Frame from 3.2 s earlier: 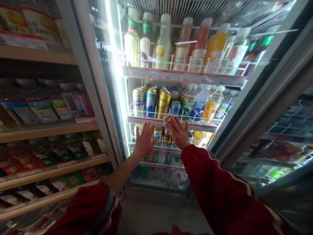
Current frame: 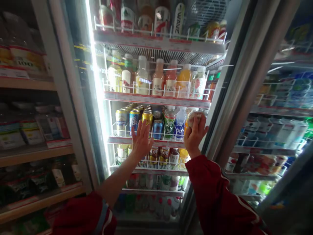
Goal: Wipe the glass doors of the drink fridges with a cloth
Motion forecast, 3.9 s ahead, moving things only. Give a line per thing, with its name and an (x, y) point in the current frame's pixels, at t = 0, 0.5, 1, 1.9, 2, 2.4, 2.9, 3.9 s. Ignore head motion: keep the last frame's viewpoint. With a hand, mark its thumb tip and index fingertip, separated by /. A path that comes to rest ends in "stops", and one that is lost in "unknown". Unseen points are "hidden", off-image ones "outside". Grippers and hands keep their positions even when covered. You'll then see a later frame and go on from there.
crumpled beige cloth: (195, 119) (180, 117) (160, 114) (136, 116) (123, 114) (131, 122) (132, 124) (145, 123)
left hand: (152, 137)/(148, 123) (138, 135)/(134, 121) (126, 135)/(120, 122) (138, 123)/(136, 112) (128, 120)/(125, 107) (132, 130)/(130, 119) (133, 132)/(134, 121) (144, 131)/(147, 122)
right hand: (186, 128)/(192, 117) (172, 125)/(173, 114) (156, 125)/(156, 113) (154, 124)/(156, 112) (154, 124)/(155, 112) (151, 126)/(150, 115) (151, 127)/(149, 116) (153, 128)/(153, 116)

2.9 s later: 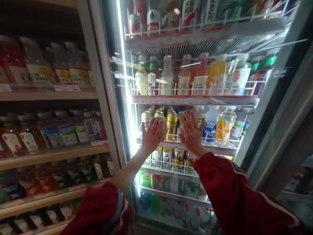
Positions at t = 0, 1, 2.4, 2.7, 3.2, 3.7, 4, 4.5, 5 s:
crumpled beige cloth: (160, 126) (174, 125) (171, 125) (171, 131) (169, 140) (175, 141) (206, 134) (224, 136) (219, 135)
left hand: (161, 134)/(162, 122) (173, 133)/(176, 123) (140, 146)/(135, 131) (155, 147)/(151, 132) (158, 149)/(153, 135) (159, 151)/(154, 137) (167, 151)/(164, 137) (183, 154)/(181, 139) (184, 153)/(184, 139)
right hand: (180, 129)/(178, 117) (183, 130)/(183, 117) (168, 133)/(166, 127) (167, 141)/(165, 132) (170, 147)/(165, 140) (176, 149)/(170, 141) (197, 143)/(197, 133) (212, 144)/(214, 133) (210, 144)/(211, 133)

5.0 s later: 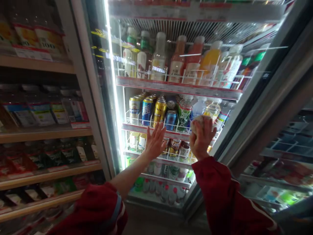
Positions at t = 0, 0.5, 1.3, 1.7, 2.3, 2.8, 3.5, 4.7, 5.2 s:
crumpled beige cloth: (200, 125) (197, 124) (208, 112) (182, 114) (172, 97) (155, 59) (140, 52) (124, 49) (168, 51)
left hand: (167, 140)/(167, 127) (170, 136)/(171, 122) (164, 128)/(164, 115) (157, 126)/(155, 113) (133, 123)/(130, 111) (128, 105)/(124, 92) (132, 72)/(132, 50) (140, 56)/(132, 37) (170, 63)/(173, 45)
right hand: (191, 133)/(193, 122) (191, 132)/(192, 121) (198, 122)/(202, 109) (180, 122)/(178, 111) (166, 109)/(165, 94) (151, 77)/(145, 59) (143, 68)/(138, 42) (203, 62)/(214, 33) (200, 63)/(210, 38)

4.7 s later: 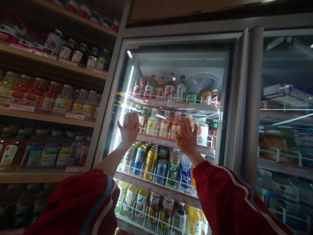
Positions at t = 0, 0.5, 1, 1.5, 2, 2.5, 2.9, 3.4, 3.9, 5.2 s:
crumpled beige cloth: (130, 120) (155, 123) (151, 119) (136, 118) (159, 125) (204, 129) (176, 132) (172, 129) (167, 131) (166, 135)
left hand: (139, 123)/(136, 114) (157, 129)/(159, 120) (153, 125)/(154, 117) (140, 123)/(139, 113) (156, 134)/(154, 118) (149, 131)/(147, 119) (149, 132)/(147, 119) (149, 133)/(148, 122) (150, 134)/(148, 122) (148, 139)/(147, 127)
right hand: (176, 131)/(179, 119) (175, 131)/(178, 120) (173, 133)/(174, 122) (173, 132)/(174, 122) (159, 131)/(158, 121) (196, 132)/(199, 125) (173, 139)/(172, 131) (169, 136)/(169, 127) (164, 137)/(163, 128) (164, 141)/(164, 131)

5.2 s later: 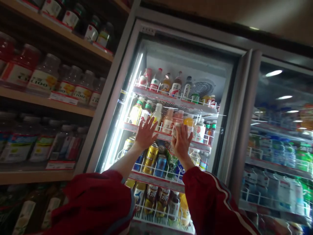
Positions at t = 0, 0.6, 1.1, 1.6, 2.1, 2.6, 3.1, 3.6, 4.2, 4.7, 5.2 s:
crumpled beige cloth: (178, 131) (184, 134) (174, 137) (170, 142) (172, 145) (181, 148) (174, 144) (173, 144) (173, 151) (147, 143) (137, 145)
left hand: (159, 134)/(158, 122) (157, 134)/(157, 123) (154, 139)/(154, 128) stops
right hand: (174, 136)/(176, 127) (177, 138)/(178, 129) (171, 143)/(170, 133) (169, 148)/(168, 139) (170, 150)/(169, 141) (178, 152)/(179, 141) (171, 148)/(171, 139) (170, 148)/(171, 137) (171, 159)/(175, 144) (179, 160)/(183, 147) (178, 158)/(179, 146)

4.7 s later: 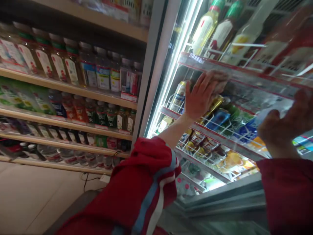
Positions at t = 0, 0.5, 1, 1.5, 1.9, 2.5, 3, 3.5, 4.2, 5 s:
crumpled beige cloth: (215, 82) (197, 83) (182, 89) (187, 97) (204, 110) (220, 94) (243, 75) (269, 96) (246, 87) (276, 101)
left hand: (222, 94)/(221, 82) (200, 95)/(199, 84) (186, 99)/(188, 87) (187, 107)/(192, 96) (200, 117)/(205, 109) (221, 109)/(224, 97) (242, 98)/(254, 80) (250, 104)/(270, 88) (224, 113)/(234, 83) (203, 107)/(205, 87)
right hand: (270, 116)/(303, 93) (273, 111)/(290, 91) (268, 108)/(277, 93) (272, 109)/(276, 96) (269, 111)/(278, 95) (269, 112)/(280, 95) (261, 109)/(275, 91) unknown

